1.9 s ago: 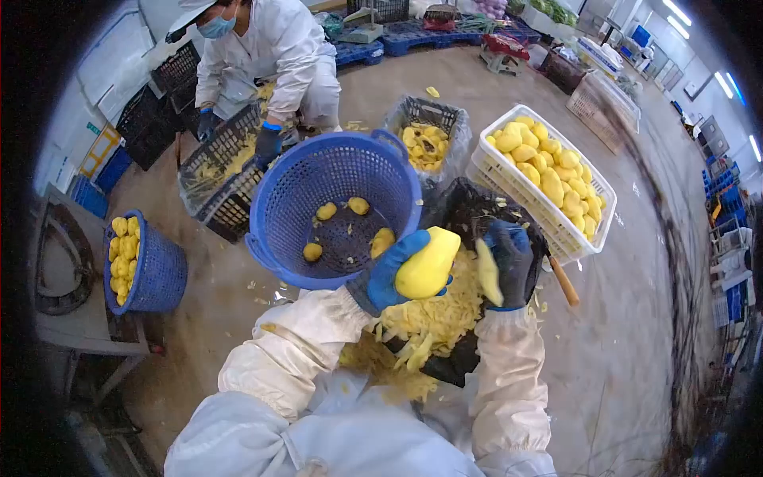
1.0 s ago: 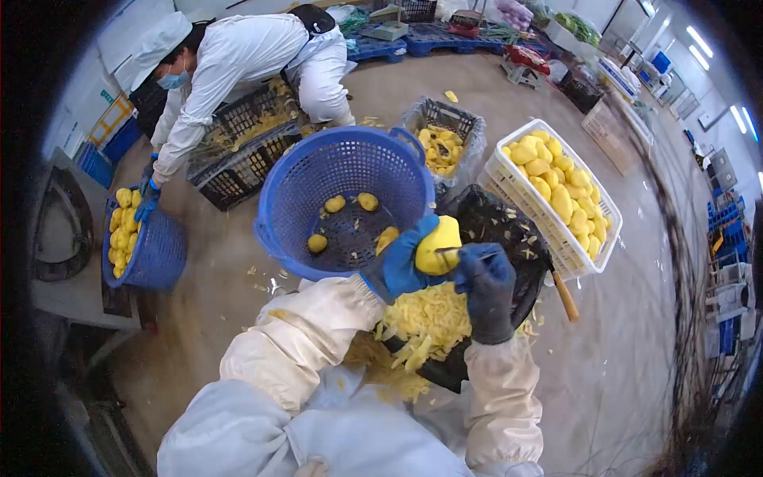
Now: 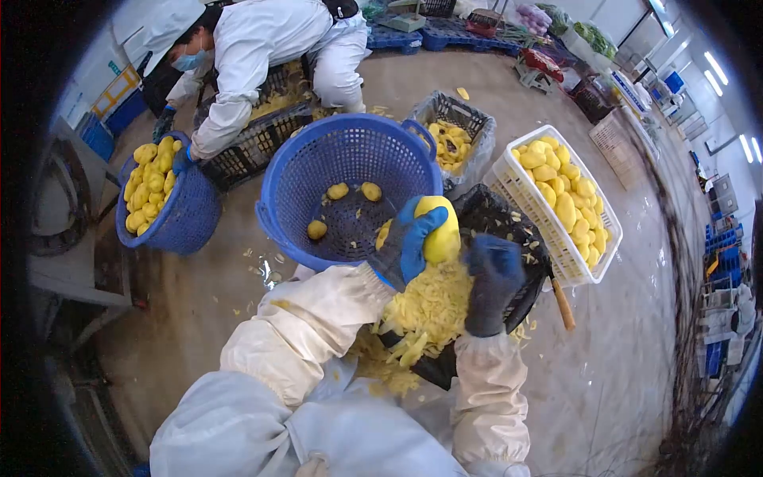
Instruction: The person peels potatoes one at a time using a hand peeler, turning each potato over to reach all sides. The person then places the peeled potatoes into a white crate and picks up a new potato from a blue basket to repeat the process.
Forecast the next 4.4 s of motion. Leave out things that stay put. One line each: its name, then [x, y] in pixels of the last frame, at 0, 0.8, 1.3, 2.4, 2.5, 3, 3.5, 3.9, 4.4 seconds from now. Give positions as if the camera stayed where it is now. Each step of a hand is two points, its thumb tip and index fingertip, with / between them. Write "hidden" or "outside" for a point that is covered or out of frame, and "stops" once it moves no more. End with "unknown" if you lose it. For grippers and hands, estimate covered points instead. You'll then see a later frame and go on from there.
large oblong yellow potato: [438, 230] [449, 243] [451, 246] [454, 258] [450, 262] [453, 261] [448, 248] [444, 231] [438, 228]
metal hand peeler: [473, 243] [454, 260] [488, 246] [513, 242] [471, 251] [510, 240] [484, 252] [455, 248] [486, 247]
left hand: [436, 211]/[441, 206] [442, 218]/[468, 228] [438, 217]/[466, 224] [458, 230]/[481, 244] [453, 227]/[477, 237] [454, 231]/[480, 244] [446, 223]/[468, 230] [434, 204]/[455, 206] [427, 204]/[445, 201]
right hand: [474, 245]/[478, 244] [475, 253]/[473, 255] [502, 250]/[505, 246] [516, 250]/[513, 247] [484, 254]/[481, 254] [520, 253]/[516, 251] [498, 249]/[496, 249] [474, 254]/[470, 253] [502, 245]/[501, 241]

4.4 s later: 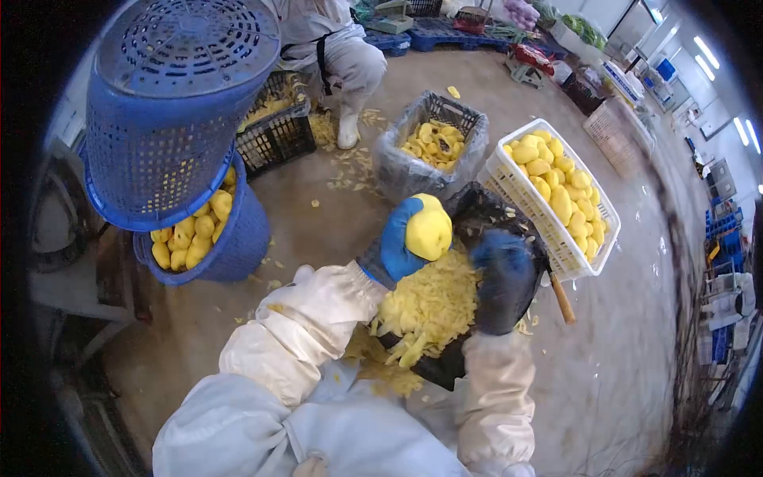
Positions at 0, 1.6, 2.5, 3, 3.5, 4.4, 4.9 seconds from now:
large oblong yellow potato: [428, 228] [438, 248] [441, 250] [447, 263] [449, 258] [455, 267] [442, 250]
metal hand peeler: [477, 244] [501, 237] [514, 238] [493, 248] [469, 250] [513, 243] [484, 241]
left hand: [415, 204]/[434, 200] [440, 221]/[464, 231] [433, 215]/[465, 228] [447, 237]/[465, 245] [443, 227]/[469, 233] [455, 245]/[477, 240] [435, 224]/[460, 230]
right hand: [493, 242]/[492, 237] [505, 240]/[508, 239] [523, 244]/[521, 244] [512, 245]/[503, 247] [488, 244]/[483, 248] [516, 241]/[516, 238] [487, 245]/[486, 243]

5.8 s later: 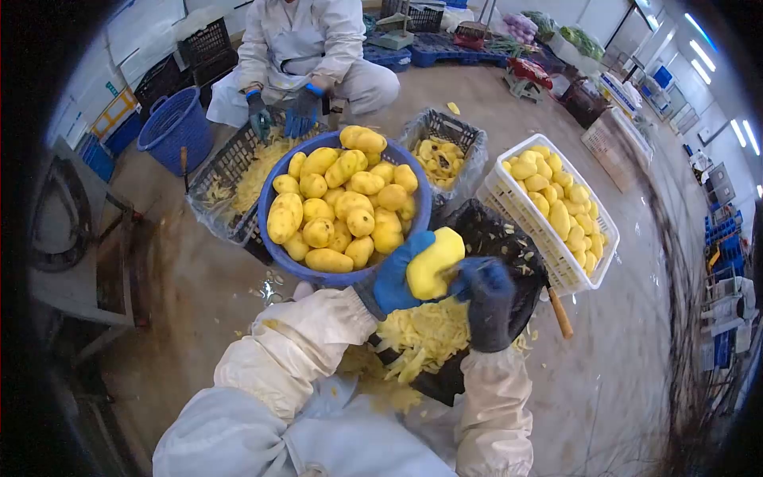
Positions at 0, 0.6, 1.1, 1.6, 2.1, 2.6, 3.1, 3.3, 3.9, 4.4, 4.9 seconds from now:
large oblong yellow potato: [435, 264] [444, 281] [428, 252] [437, 274] [458, 291] [492, 316] [517, 314] [488, 293] [605, 216] hidden hidden
metal hand peeler: [452, 273] [495, 255] [434, 271] [499, 251] [519, 268] [520, 294] [546, 304] [517, 327] [524, 323] [498, 292] [471, 276]
left hand: [429, 242]/[453, 243] [442, 262]/[468, 260] [420, 232]/[442, 236] [430, 247]/[460, 253] [457, 279]/[483, 269] [501, 312]/[508, 280] [528, 308]/[532, 275] [493, 269]/[502, 278] [575, 197]/[575, 205] [340, 185]/[345, 177] [337, 223]/[332, 205]
right hand: [470, 270]/[472, 271] [497, 259]/[495, 261] [461, 270]/[461, 267] [497, 258]/[494, 257] [531, 271]/[523, 273] [534, 288]/[527, 293] [546, 300]/[542, 307] [515, 334]/[523, 329] [518, 334]/[525, 331] [497, 292]/[506, 296] [468, 274]/[479, 278]

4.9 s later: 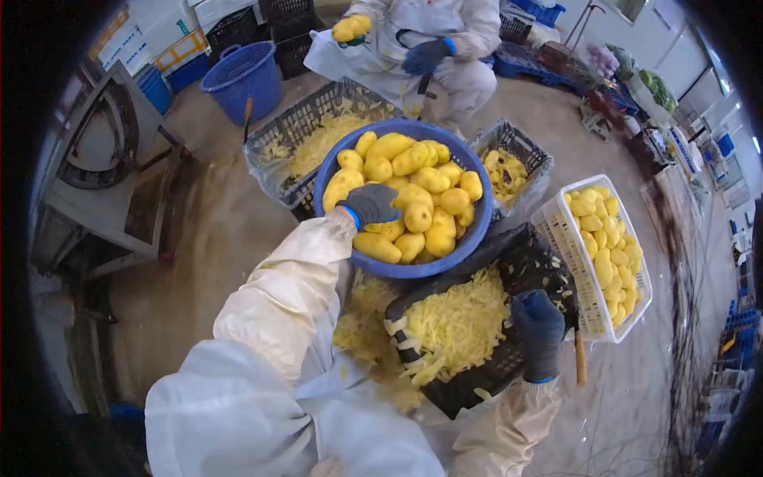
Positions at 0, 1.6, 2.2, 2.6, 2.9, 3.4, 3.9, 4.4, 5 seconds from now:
metal hand peeler: [516, 303] [512, 296] [499, 293] [551, 294] [503, 289] [503, 290] [554, 290] stops
round yellow potato: hidden [487, 274] [494, 290] [496, 285] [492, 284] [494, 287] [498, 297] [496, 301] [490, 264]
left hand: [396, 213]/[394, 193] [482, 248]/[502, 259] [496, 266]/[517, 276] [487, 251]/[515, 266] [492, 262]/[512, 269] [496, 263]/[518, 274] [501, 280]/[522, 273] [494, 266]/[517, 278] [479, 240]/[496, 244]
right hand: [515, 300]/[523, 307] [524, 297]/[523, 298] [511, 294]/[511, 294] [569, 297]/[562, 296] [520, 291]/[520, 292] [524, 291]/[521, 291] [558, 302]/[562, 293] [566, 295]/[560, 294] [562, 293]/[560, 291]

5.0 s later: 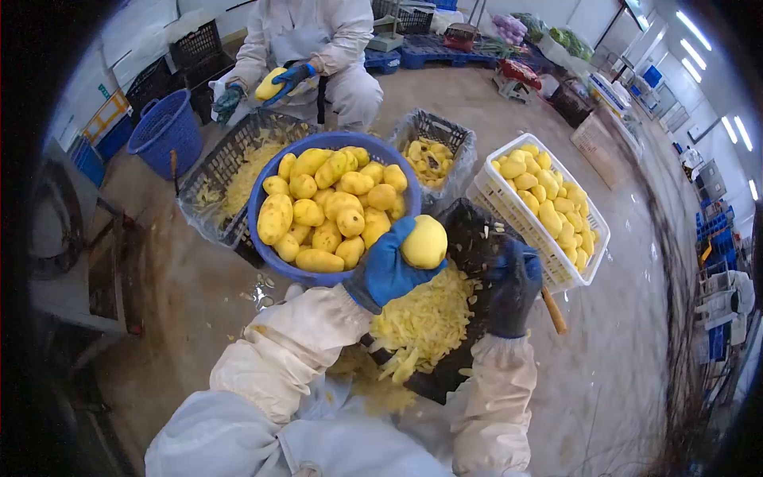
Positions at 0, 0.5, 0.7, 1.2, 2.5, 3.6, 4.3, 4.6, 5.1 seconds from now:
metal hand peeler: [497, 246] [417, 260] [433, 258] [487, 253] [461, 254] [450, 257] [487, 247] [486, 248] [477, 245]
round yellow potato: [423, 242] [423, 245] [425, 248] [420, 246] [426, 264] [431, 262] [427, 251] stops
left hand: [406, 223]/[425, 222] [410, 225]/[434, 231] [414, 224]/[436, 230] [409, 224]/[426, 225] [429, 244]/[448, 226] [418, 225]/[444, 229] [422, 235]/[439, 231] [411, 225]/[435, 231] [424, 232]/[440, 233]
right hand: [503, 248]/[501, 247] [438, 261]/[442, 256] [451, 258]/[456, 253] [487, 245]/[484, 247] [475, 249]/[474, 249] [472, 257]/[466, 252] [491, 249]/[489, 249] [489, 249]/[487, 252] [483, 248]/[483, 248]

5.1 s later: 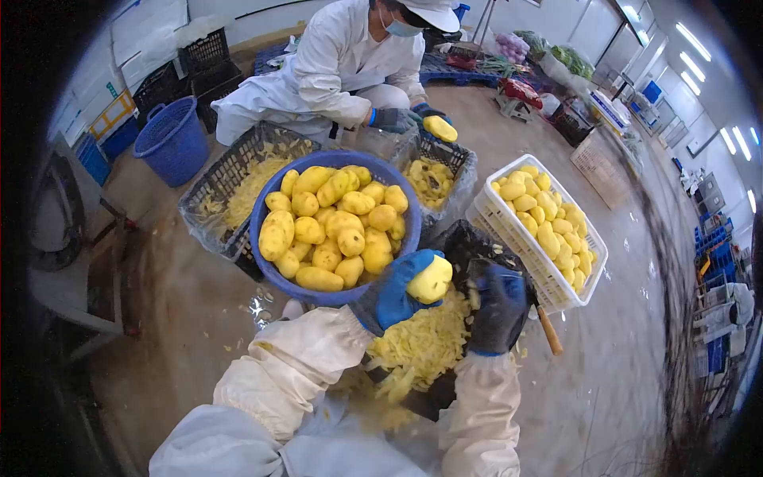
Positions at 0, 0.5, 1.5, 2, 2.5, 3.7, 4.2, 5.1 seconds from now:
metal hand peeler: [475, 270] [451, 275] [458, 278] [447, 279] [439, 285] [487, 271] stops
round yellow potato: [429, 278] [432, 288] [416, 263] [426, 271] [429, 284] [431, 284] [422, 276] [431, 280]
left hand: [423, 256]/[439, 257] [424, 260]/[444, 263] [405, 245]/[424, 249] [413, 244]/[441, 251] [432, 270]/[442, 256] [432, 262]/[442, 249] [426, 261]/[445, 257] [425, 259]/[450, 264]
right hand: [480, 273]/[481, 273] [480, 273]/[474, 274] [465, 278]/[468, 276] [464, 280]/[459, 278] [476, 275]/[472, 276] [500, 272]/[490, 274] [500, 272]/[493, 271] [491, 277]/[489, 276]

